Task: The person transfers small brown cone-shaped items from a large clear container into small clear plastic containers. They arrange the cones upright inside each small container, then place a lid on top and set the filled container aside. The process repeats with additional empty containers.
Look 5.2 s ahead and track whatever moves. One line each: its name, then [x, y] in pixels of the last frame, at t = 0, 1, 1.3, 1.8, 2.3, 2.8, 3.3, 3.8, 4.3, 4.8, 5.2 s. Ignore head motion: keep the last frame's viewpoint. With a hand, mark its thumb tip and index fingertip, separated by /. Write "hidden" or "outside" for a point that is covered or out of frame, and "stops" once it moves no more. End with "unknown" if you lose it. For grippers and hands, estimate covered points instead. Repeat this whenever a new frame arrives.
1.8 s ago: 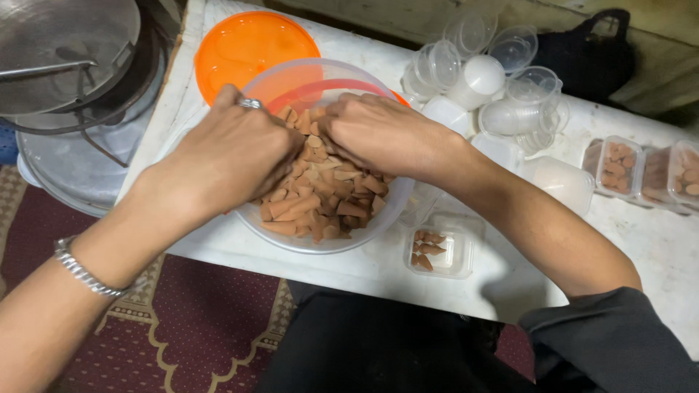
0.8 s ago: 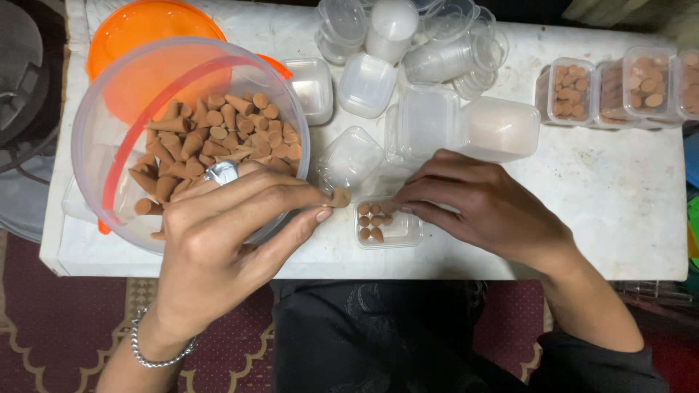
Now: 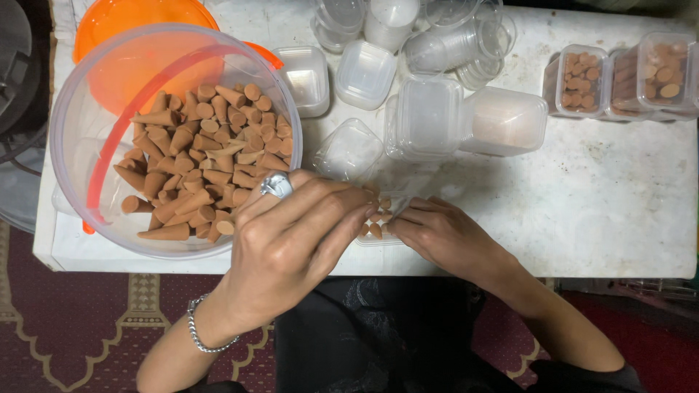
small brown cone: [370, 194] [406, 195] [405, 202] [398, 203] stops
left hand: [365, 203]/[367, 198] [397, 208]/[394, 182] [379, 218]/[377, 199] [362, 215]/[364, 209] [360, 211]/[369, 202] [362, 216]/[368, 205] [290, 292]/[293, 279] [143, 221]/[125, 199] [177, 147]/[172, 157] [208, 171]/[216, 151] [207, 165]/[209, 157]
right hand: [392, 230]/[385, 227] [408, 202]/[410, 186] [414, 204]/[409, 200] [407, 206]/[405, 210] [404, 204]/[400, 210] [404, 205]/[400, 203] [405, 208]/[403, 192] [310, 166]/[303, 154] [238, 154]/[232, 152] [259, 154]/[272, 160] [256, 157]/[269, 156]

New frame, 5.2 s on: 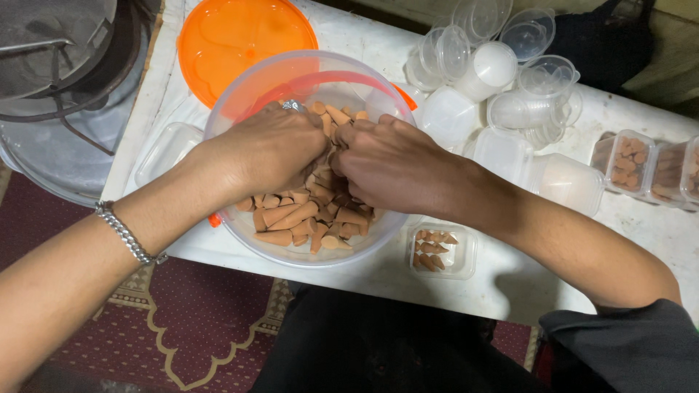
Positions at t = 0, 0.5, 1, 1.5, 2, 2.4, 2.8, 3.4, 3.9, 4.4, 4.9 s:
small brown cone: hidden hidden [290, 127] [278, 136] [288, 163] [348, 185] [460, 267] [467, 265] [456, 261] [468, 263] [469, 258]
small brown cone: hidden hidden hidden hidden [354, 161] [404, 175] [498, 242] [458, 253] [450, 248] stops
left hand: [303, 171]/[305, 164] [308, 165]/[291, 162] [278, 141]/[257, 147] [280, 152]/[272, 135] [289, 161]/[285, 149] [345, 183]/[336, 171] [472, 288]/[466, 278] [475, 271]/[478, 273] [461, 265]/[463, 265] [474, 266]/[477, 266] [463, 281]/[461, 239]
right hand: [358, 175]/[367, 175] [365, 169]/[372, 170] [355, 168]/[372, 172] [345, 153]/[365, 158] [361, 168]/[345, 154] [434, 190]/[428, 173] [539, 262]/[539, 249] [479, 260]/[475, 262] [470, 254]/[466, 256] [476, 269]/[472, 256] [486, 268]/[479, 260]

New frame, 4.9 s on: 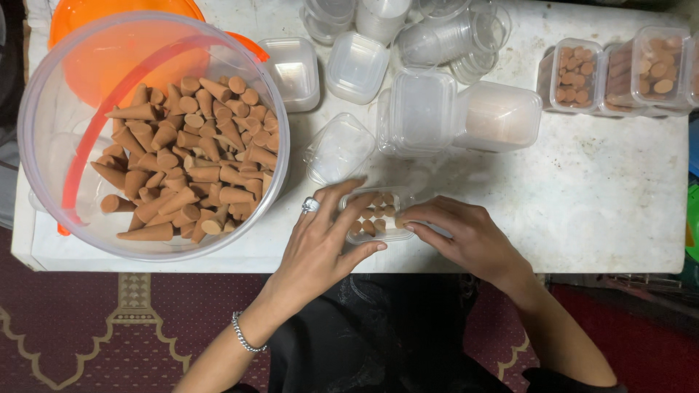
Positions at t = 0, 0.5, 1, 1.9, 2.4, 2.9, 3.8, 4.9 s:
left hand: [384, 246]/[374, 202] [367, 249]/[358, 197] [366, 249]/[358, 197] [362, 248]/[356, 196] [362, 245]/[351, 191] [328, 303]/[325, 263] [37, 174]/[37, 167] [134, 123]/[145, 126]
right hand: [413, 227]/[402, 220] [399, 223]/[395, 225] [397, 228]/[391, 227] [380, 228]/[386, 231] [401, 213]/[398, 214] [409, 198]/[404, 188] [201, 121]/[183, 109] [240, 138]/[240, 125]

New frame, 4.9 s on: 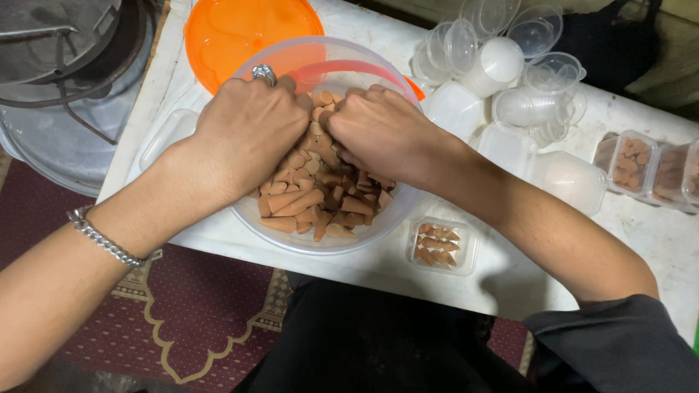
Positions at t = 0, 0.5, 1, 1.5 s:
small brown cone: hidden [305, 116] [412, 217] [473, 253]
small brown cone: hidden [356, 135] [469, 195] [499, 242]
left hand: [277, 116]/[281, 120] [298, 127]/[307, 108] [416, 229]/[427, 207] [468, 257]/[468, 255]
right hand: [354, 149]/[358, 138] [361, 147]/[376, 145] [468, 208]/[481, 198] [498, 251]/[502, 241]

